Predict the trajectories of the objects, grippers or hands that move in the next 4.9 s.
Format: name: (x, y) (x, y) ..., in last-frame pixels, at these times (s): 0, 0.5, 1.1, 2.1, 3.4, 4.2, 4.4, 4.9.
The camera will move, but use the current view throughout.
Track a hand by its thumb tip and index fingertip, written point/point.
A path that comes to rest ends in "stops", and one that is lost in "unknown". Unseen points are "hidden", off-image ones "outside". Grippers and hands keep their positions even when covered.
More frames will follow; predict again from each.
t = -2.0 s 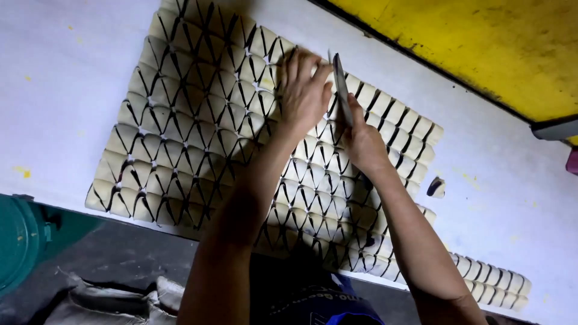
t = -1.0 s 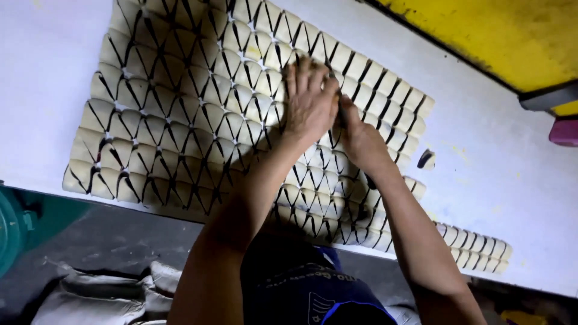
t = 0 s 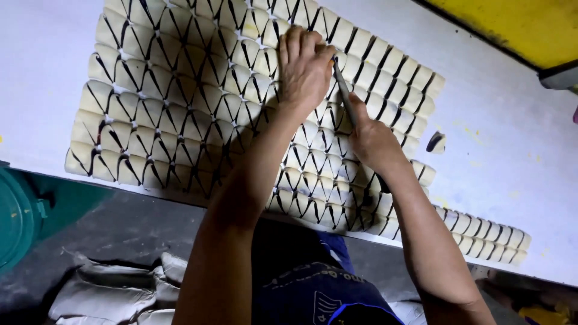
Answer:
kitchen knife with blue handle: (351, 114) (357, 104) (357, 133) (367, 169) (379, 217) (385, 238) (380, 232) (418, 281)
left hand: (331, 63)/(331, 50) (326, 62)/(327, 49) (325, 62)/(327, 51) (343, 130)/(344, 122) (355, 177)/(358, 170) (367, 206)/(366, 196) (369, 215)/(369, 206) (360, 216)/(365, 213)
right hand: (357, 135)/(351, 93) (362, 125)/(358, 90) (359, 154)/(360, 115) (371, 186)/(363, 150) (389, 237)/(379, 200) (393, 259)/(385, 222) (389, 254)/(382, 220) (431, 309)/(419, 275)

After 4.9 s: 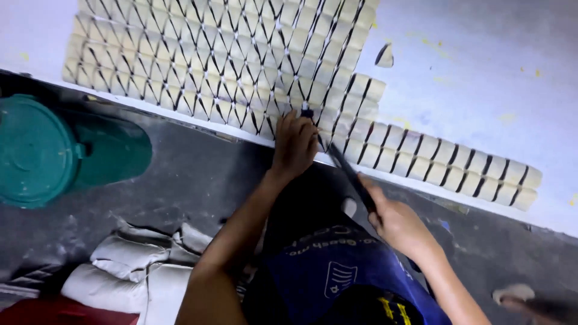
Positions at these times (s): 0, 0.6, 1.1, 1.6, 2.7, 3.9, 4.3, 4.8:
kitchen knife with blue handle: (358, 188) (308, 46) outside outside (304, 44) (336, 128) (342, 149) (356, 185)
left hand: (314, 137)/(314, 130) (313, 112)/(312, 108) (260, 19)/(259, 12) outside (297, 23)/(294, 12) (318, 96)/(315, 87) (328, 124)/(326, 112) (334, 147)/(334, 135)
right hand: (371, 218)/(359, 181) (310, 68)/(308, 28) (285, 9)/outside outside (305, 63)/(301, 29) (337, 146)/(334, 111) (349, 165)/(342, 133) (367, 211)/(358, 170)

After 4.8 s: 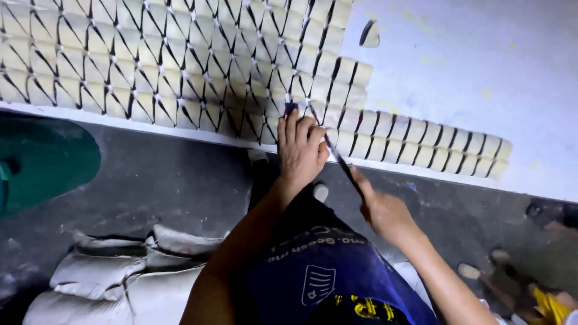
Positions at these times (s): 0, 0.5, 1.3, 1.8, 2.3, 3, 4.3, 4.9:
kitchen knife with blue handle: (353, 181) (382, 165) (331, 87) outside outside outside (300, 49) (334, 118)
left hand: (324, 142)/(322, 130) (326, 137)/(311, 103) (330, 132)/(322, 116) (251, 38)/(225, 1) outside outside (298, 56)/(294, 43) (314, 90)/(310, 79)
right hand: (367, 206)/(353, 165) (375, 181)/(384, 144) (339, 110)/(333, 62) outside outside outside (310, 85)/(300, 44) (344, 138)/(333, 100)

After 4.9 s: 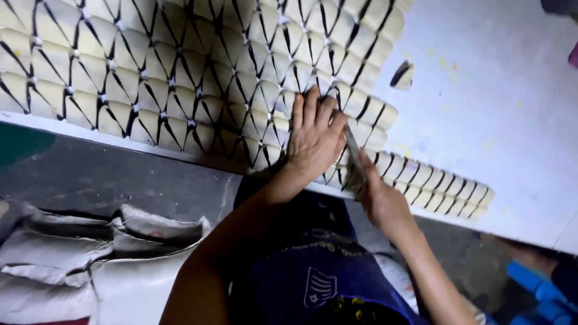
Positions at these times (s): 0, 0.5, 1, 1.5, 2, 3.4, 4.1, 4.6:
kitchen knife with blue handle: (359, 164) (364, 194) (378, 233) (372, 128) outside (361, 81) (358, 90) (364, 141)
left hand: (343, 132)/(343, 120) (347, 161)/(347, 152) (348, 182)/(352, 180) (345, 131)/(339, 94) (333, 81)/(332, 52) (342, 30)/(340, 8) (351, 100)/(352, 87) (358, 134)/(358, 125)
right hand: (365, 187)/(361, 146) (370, 214)/(365, 180) (389, 257)/(381, 223) (369, 152)/(375, 104) (340, 25)/outside (356, 93)/(359, 48) (362, 135)/(361, 93) (370, 170)/(369, 133)

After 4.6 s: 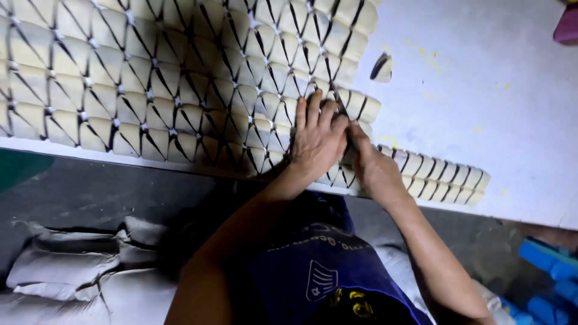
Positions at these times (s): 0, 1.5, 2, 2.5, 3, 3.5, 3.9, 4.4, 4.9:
kitchen knife with blue handle: (350, 137) (428, 214) (351, 90) (347, 57) (342, 14) (321, 2) outside (322, 10) (347, 78)
left hand: (344, 131)/(343, 122) (358, 187)/(358, 176) (308, 97)/(301, 83) (440, 76)/(441, 27) (289, 56)/(273, 16) (293, 12)/outside outside outside (325, 33)/(322, 8)
right hand: (359, 166)/(355, 130) (421, 236)/(433, 202) (368, 123)/(364, 83) (448, 88)/(453, 85) (337, 42)/outside (321, 26)/outside (319, 1)/outside (328, 38)/outside (341, 91)/(341, 48)

